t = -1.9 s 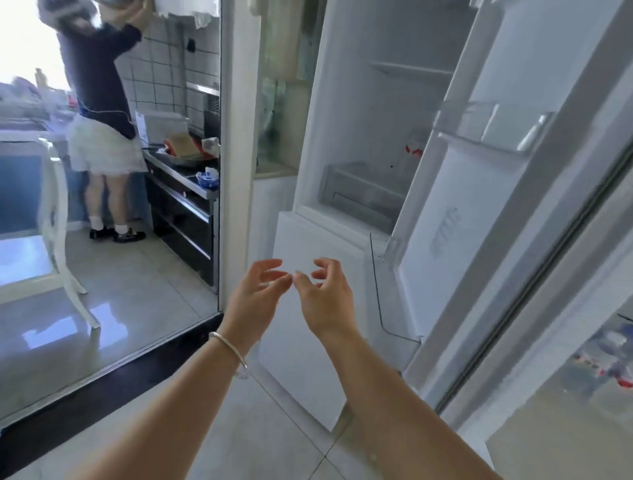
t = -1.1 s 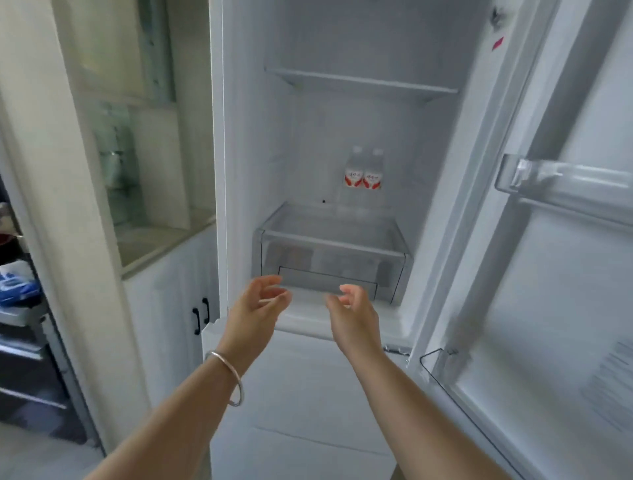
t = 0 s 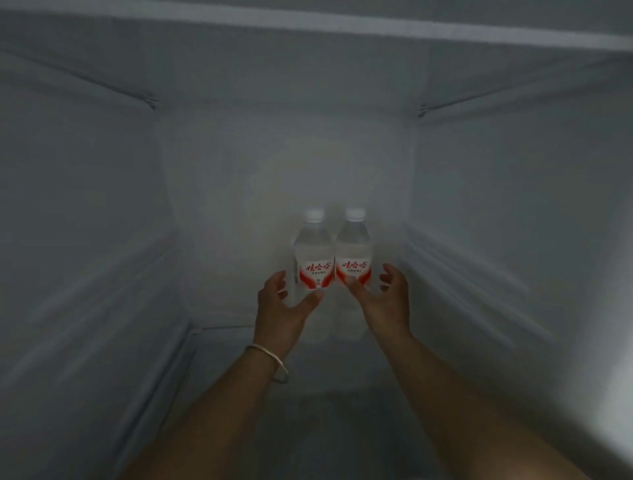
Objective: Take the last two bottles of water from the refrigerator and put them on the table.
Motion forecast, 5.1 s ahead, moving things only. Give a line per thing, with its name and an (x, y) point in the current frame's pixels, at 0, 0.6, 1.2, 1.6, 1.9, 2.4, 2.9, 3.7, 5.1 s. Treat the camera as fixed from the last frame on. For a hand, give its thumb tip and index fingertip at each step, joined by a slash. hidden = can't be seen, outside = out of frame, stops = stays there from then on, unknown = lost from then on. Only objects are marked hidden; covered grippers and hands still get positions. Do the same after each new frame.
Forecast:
clear water bottle with red and white label: (315, 277) (314, 277) (300, 371) hidden hidden hidden hidden hidden outside
clear water bottle with red and white label: (353, 275) (354, 276) (391, 369) hidden hidden hidden hidden hidden outside
left hand: (320, 291)/(286, 269) (332, 280)/(310, 274) (343, 359)/(312, 325) unknown
right hand: (345, 276)/(382, 262) (333, 276)/(350, 268) (347, 340)/(371, 325) unknown

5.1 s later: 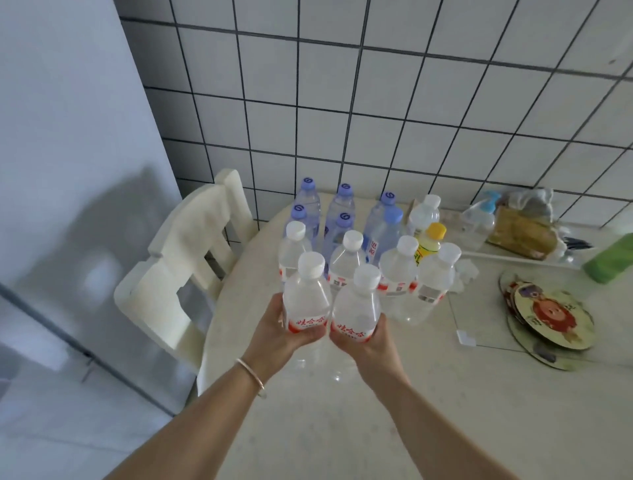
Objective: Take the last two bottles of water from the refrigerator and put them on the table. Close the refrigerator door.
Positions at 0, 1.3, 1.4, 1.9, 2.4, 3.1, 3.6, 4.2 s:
clear water bottle with red and white label: (308, 312) (295, 319) (294, 318) (297, 319) (297, 319) (297, 319) (297, 319) hidden
clear water bottle with red and white label: (355, 319) (338, 321) (338, 321) (338, 324) (338, 324) (338, 324) (338, 324) hidden
left hand: (329, 332)/(304, 298) (311, 345)/(292, 303) (313, 343)/(292, 303) (262, 322)/(249, 284) (109, 461)/(66, 405) unknown
right hand: (321, 333)/(346, 314) (316, 338)/(343, 308) (315, 338)/(343, 309) (368, 335)/(382, 296) outside/(241, 383) unknown

